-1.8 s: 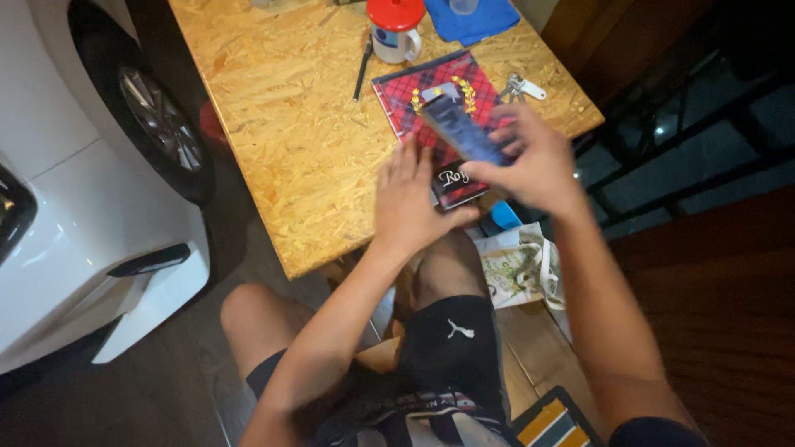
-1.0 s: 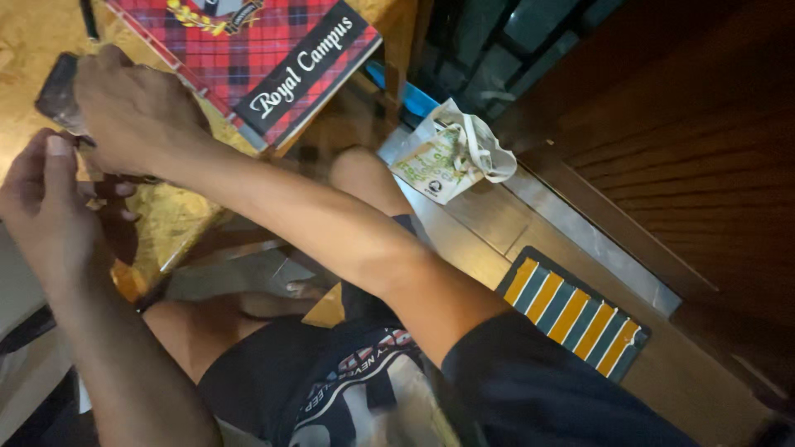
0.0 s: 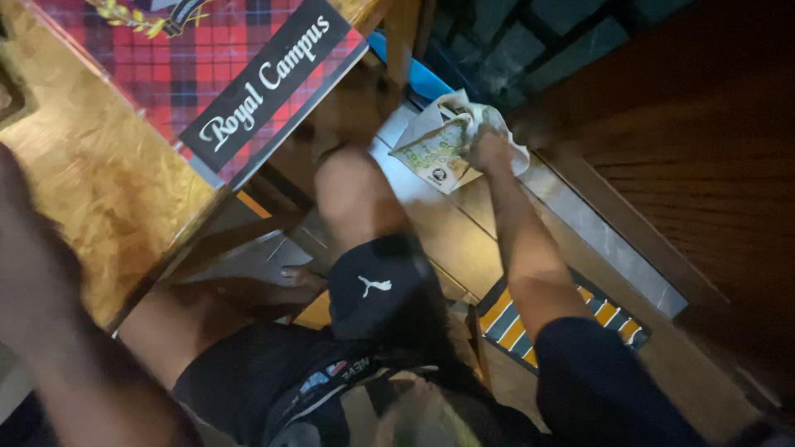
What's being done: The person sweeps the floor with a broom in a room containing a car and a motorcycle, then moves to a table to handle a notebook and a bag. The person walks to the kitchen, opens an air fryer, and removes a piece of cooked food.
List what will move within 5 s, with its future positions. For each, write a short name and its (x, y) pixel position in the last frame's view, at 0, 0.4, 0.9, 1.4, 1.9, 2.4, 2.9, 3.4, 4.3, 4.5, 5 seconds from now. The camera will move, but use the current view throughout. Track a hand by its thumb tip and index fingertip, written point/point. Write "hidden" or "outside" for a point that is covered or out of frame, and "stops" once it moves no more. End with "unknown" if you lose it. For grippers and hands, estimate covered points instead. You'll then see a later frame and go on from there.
white tote bag with green print: (455, 144) (449, 148) (501, 300) outside outside (270, 411) (280, 428) outside outside outside outside
red checked notebook with blue crest and silver band: hidden hidden hidden hidden (233, 428) (254, 409) (272, 336) (264, 331) outside (213, 14) (138, 131)
left hand: (126, 202)/(67, 183) (404, 217)/(396, 188) (499, 165)/(588, 119) outside outside outside outside outside outside outside outside
right hand: (456, 139)/(473, 125) (458, 150)/(458, 143) (553, 265)/(545, 251) outside outside (283, 349)/(263, 311) (329, 357)/(307, 331) (339, 341)/(287, 313) outside outside (407, 332)/(303, 204)

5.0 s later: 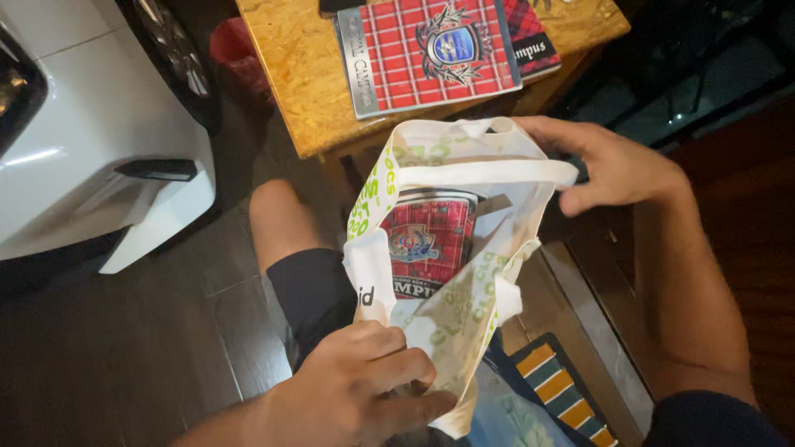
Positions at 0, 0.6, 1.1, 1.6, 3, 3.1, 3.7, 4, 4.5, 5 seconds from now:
white tote bag with green print: (447, 255) (462, 263) (695, 236) (589, 245) (546, 218) stops
red checked notebook with blue crest and silver band: (429, 52) (429, 52) (429, 52) (429, 52) (437, 61) (428, 58) (445, 114) (448, 129) (445, 101) (395, 107)
gray and red tartan notebook with gold lettering: hidden hidden hidden hidden (412, 20) (412, 20) (412, 20) (438, 7) (425, 194) (461, 145)
left hand: (412, 419)/(447, 401) (418, 246)/(436, 226) (720, 175)/(745, 159) (649, 230)/(660, 224) (411, 99)/(407, 92) (398, 97)/(395, 98) (420, 129)/(430, 122) (431, 44)/(408, 7) (430, 91)/(419, 57) (370, 126)/(362, 89)
right hand: (557, 217)/(506, 128) (545, 246)/(519, 212) outside (637, 248)/(640, 242) (463, 172)/(449, 168) (448, 158)/(433, 157) (466, 161)/(458, 144) (458, 165)/(456, 147) (469, 136)/(478, 111) outside

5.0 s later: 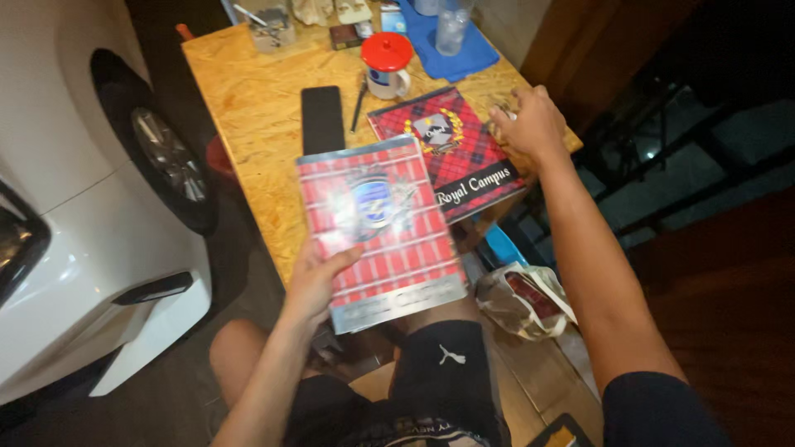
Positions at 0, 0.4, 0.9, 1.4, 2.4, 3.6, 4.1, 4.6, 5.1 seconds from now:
red checked notebook with blue crest and silver band: (379, 232) (436, 158) (445, 156) (444, 156) (444, 156) (444, 156) hidden hidden hidden
gray and red tartan notebook with gold lettering: (442, 262) (462, 224) (417, 206) hidden hidden hidden hidden hidden hidden
bunch of keys with white tag: (506, 117) (516, 108) (537, 126) (384, 53) (509, 52) outside outside outside outside
dark wooden door with long metal handle: (720, 310) (720, 310) (720, 310) (720, 310) (720, 310) outside outside outside outside
left hand: (357, 252)/(347, 218) (410, 170)/(403, 152) (408, 170)/(391, 133) (383, 92)/(394, 82) (487, 91)/(487, 111) outside outside outside outside
right hand: (494, 109)/(511, 96) (523, 85)/(527, 90) (536, 105)/(534, 111) (404, 89)/(396, 69) (526, 95)/(553, 104) outside outside outside outside

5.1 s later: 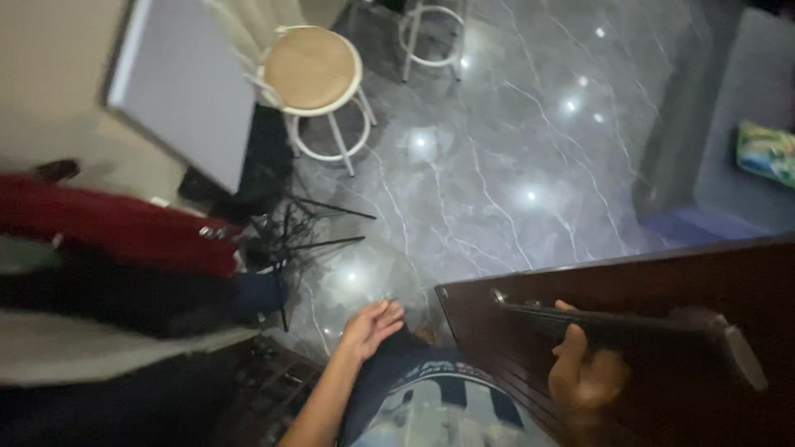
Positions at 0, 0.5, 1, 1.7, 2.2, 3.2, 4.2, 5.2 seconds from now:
bunch of keys with white tag: (385, 310) (518, 246) (517, 298) (427, 438) outside (339, 428) outside outside
dark wooden door with long metal handle: (634, 335) (564, 438) outside outside outside stops
left hand: (382, 304)/(389, 303) (518, 249)/(515, 260) (495, 307)/(500, 315) (406, 415)/outside (367, 433)/(372, 444) outside outside outside
right hand: (573, 327)/(563, 323) (544, 386)/(541, 388) (415, 420)/(416, 435) (228, 394)/(196, 424) (320, 433)/outside (331, 442)/(341, 440) outside outside

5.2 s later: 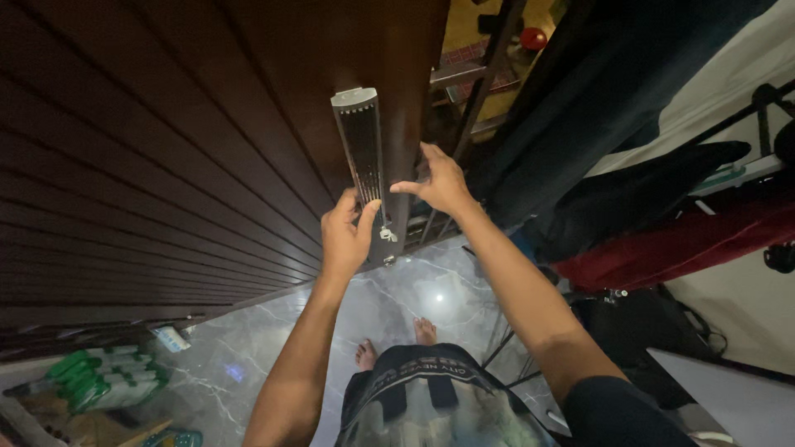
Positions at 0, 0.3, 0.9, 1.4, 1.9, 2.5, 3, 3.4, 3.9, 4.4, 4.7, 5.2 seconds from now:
left hand: (377, 201)/(373, 190) (376, 199)/(371, 188) (365, 193)/(361, 185) (339, 259)/(336, 240) outside outside outside unknown
right hand: (394, 193)/(416, 142) (392, 191)/(415, 146) (381, 181)/(412, 150) (448, 334)/(450, 352) outside outside outside outside outside unknown

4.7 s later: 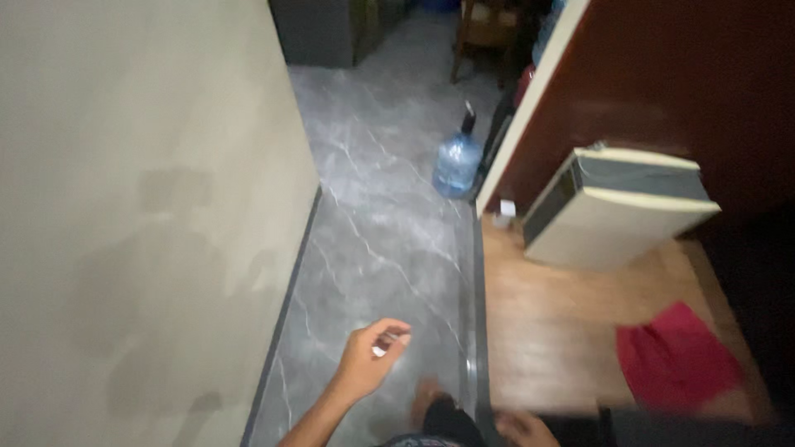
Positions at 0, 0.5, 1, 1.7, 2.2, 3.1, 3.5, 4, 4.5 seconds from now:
left hand: (404, 340)/(405, 330) (400, 180)/(398, 178) (351, 20)/(350, 19) (263, 13)/(262, 18) outside outside outside outside outside
right hand: (489, 412)/(497, 410) (435, 154)/(439, 157) (411, 98)/(415, 101) outside (256, 4)/(259, 8) outside outside outside outside

